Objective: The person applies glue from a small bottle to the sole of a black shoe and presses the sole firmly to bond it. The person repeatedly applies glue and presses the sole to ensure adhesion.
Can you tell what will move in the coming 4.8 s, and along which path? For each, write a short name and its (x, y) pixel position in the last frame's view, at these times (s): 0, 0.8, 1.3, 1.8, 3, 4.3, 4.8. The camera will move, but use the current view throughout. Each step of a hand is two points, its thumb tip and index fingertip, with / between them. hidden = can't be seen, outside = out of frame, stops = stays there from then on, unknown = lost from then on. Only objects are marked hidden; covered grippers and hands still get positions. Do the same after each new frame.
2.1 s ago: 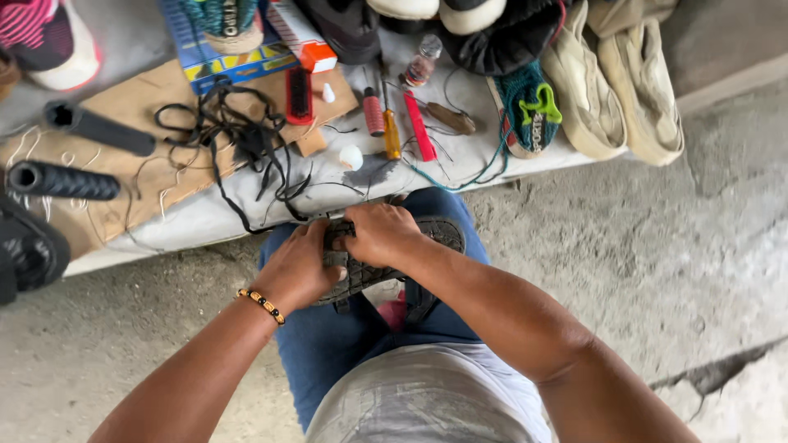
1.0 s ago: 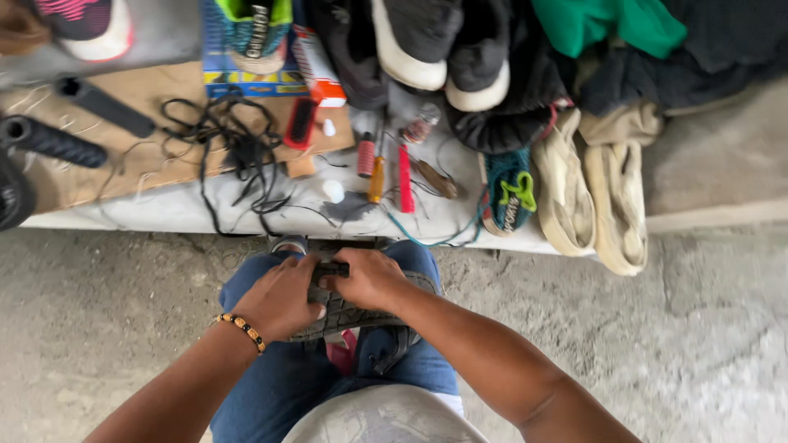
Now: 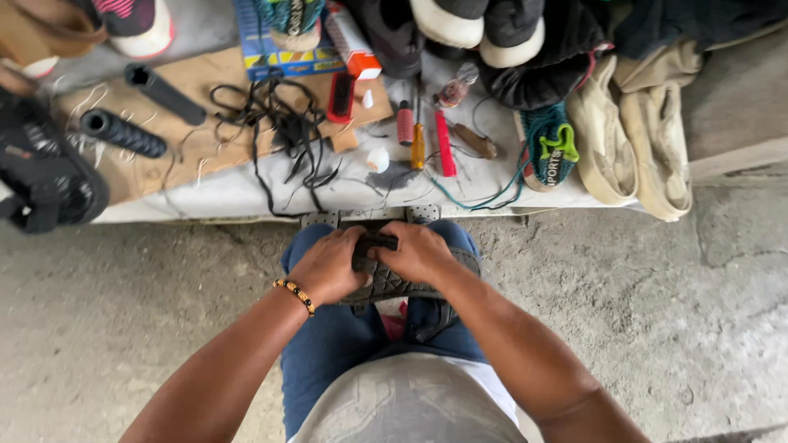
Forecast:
black sandal with worn treaded sole: (400, 268) (384, 274) (384, 272) (386, 271) (380, 265) (375, 255) (375, 255)
left hand: (371, 275)/(365, 233) (344, 279)/(314, 245) (353, 278)/(317, 244) (353, 278)/(317, 245) (350, 272)/(313, 242) (346, 264)/(311, 231) (347, 265)/(311, 232)
right hand: (374, 248)/(381, 232) (364, 247)/(379, 230) (364, 246)/(367, 233) (364, 255)/(370, 229) (361, 251)/(366, 224) (355, 243)/(358, 216) (356, 241)/(359, 215)

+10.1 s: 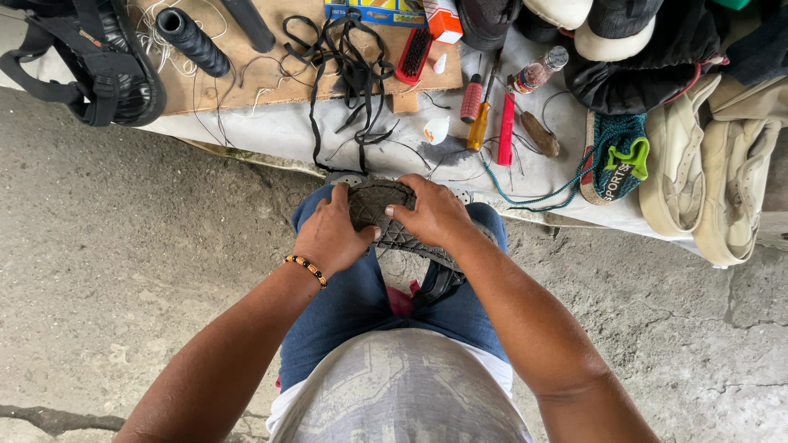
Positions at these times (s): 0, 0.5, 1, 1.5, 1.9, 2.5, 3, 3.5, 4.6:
left hand: (373, 229)/(344, 187) (372, 229)/(344, 188) (371, 228)/(342, 187) (369, 227)/(342, 186) (370, 227)/(343, 186) (370, 227)/(342, 186) (376, 227)/(347, 191) (372, 228)/(351, 199) (384, 220)/(373, 203)
right hand: (391, 208)/(399, 182) (393, 208)/(400, 182) (392, 209)/(400, 182) (392, 208)/(400, 183) (393, 208)/(400, 183) (392, 209)/(400, 183) (397, 195)/(400, 180) (435, 277)/(454, 205) (447, 291)/(471, 207)

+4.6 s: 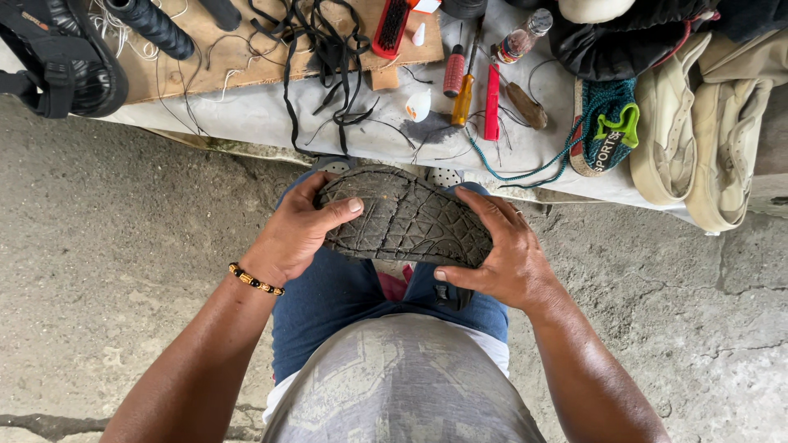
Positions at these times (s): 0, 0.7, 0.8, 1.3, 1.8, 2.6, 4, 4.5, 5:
small white glue bottle: (417, 105) (417, 105) (417, 105) (417, 105) (417, 105) (446, 147) (427, 235) (427, 239) (426, 243)
left hand: (369, 205)/(357, 188) (362, 210)/(348, 187) (362, 208)/(347, 186) (363, 210)/(350, 202) (361, 201)/(337, 190) (367, 207)/(345, 185) (380, 210)/(354, 180) stops
right hand: (438, 275)/(458, 186) (427, 268)/(442, 188) (422, 270)/(438, 188) (422, 279)/(440, 196) (416, 253)/(428, 183) (439, 160)/(454, 147) (436, 245)/(428, 225) (435, 248)/(427, 228) (434, 253)/(425, 232)

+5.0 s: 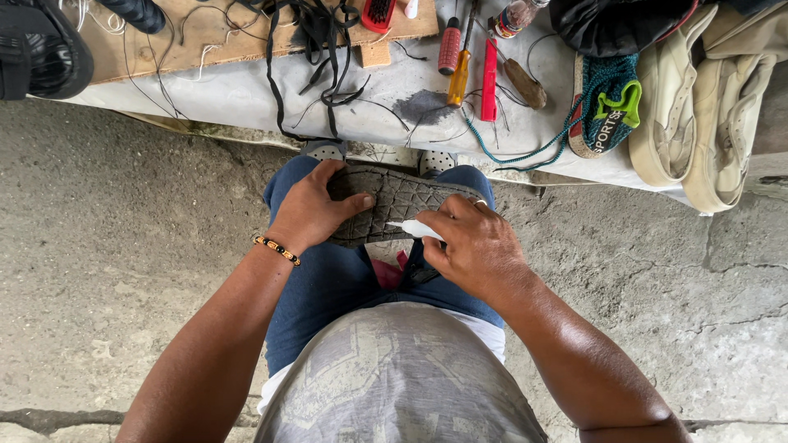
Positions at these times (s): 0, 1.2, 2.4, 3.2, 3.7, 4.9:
small white glue bottle: (421, 229) (426, 213) (431, 200) (426, 209) (420, 228) (513, 214)
right hand: (429, 239)/(420, 218) (433, 223)/(426, 204) (438, 208)/(431, 188) (433, 216)/(425, 197) (426, 235)/(420, 217) (507, 226)/(510, 201)

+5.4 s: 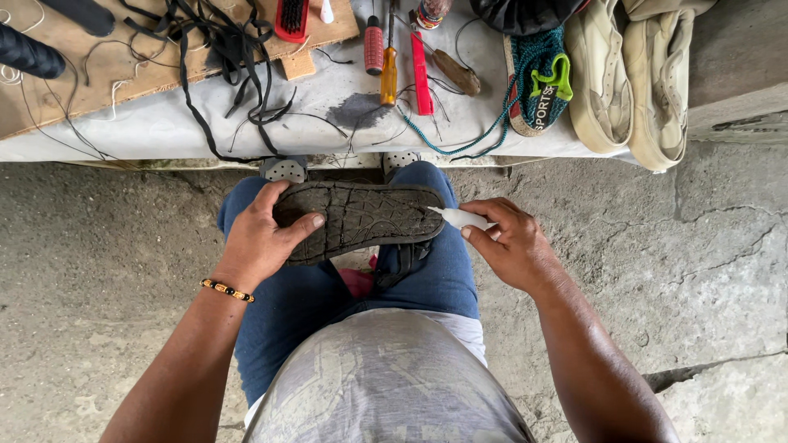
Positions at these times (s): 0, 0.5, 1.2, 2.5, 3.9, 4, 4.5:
small white glue bottle: (464, 219) (463, 225) (452, 224) (465, 230) (332, 91) stops
left hand: (321, 212)/(287, 182) (317, 220)/(288, 180) (315, 219)/(290, 181) (317, 218)/(291, 180) (313, 217)/(280, 187) (314, 221)/(280, 190) (325, 229)/(312, 185)
right hand: (465, 229)/(462, 207) (468, 233)/(461, 215) (462, 233)/(453, 219) (471, 238)/(461, 221) (360, 140)/(365, 106) (394, 162)/(398, 138) (432, 200)/(436, 197)

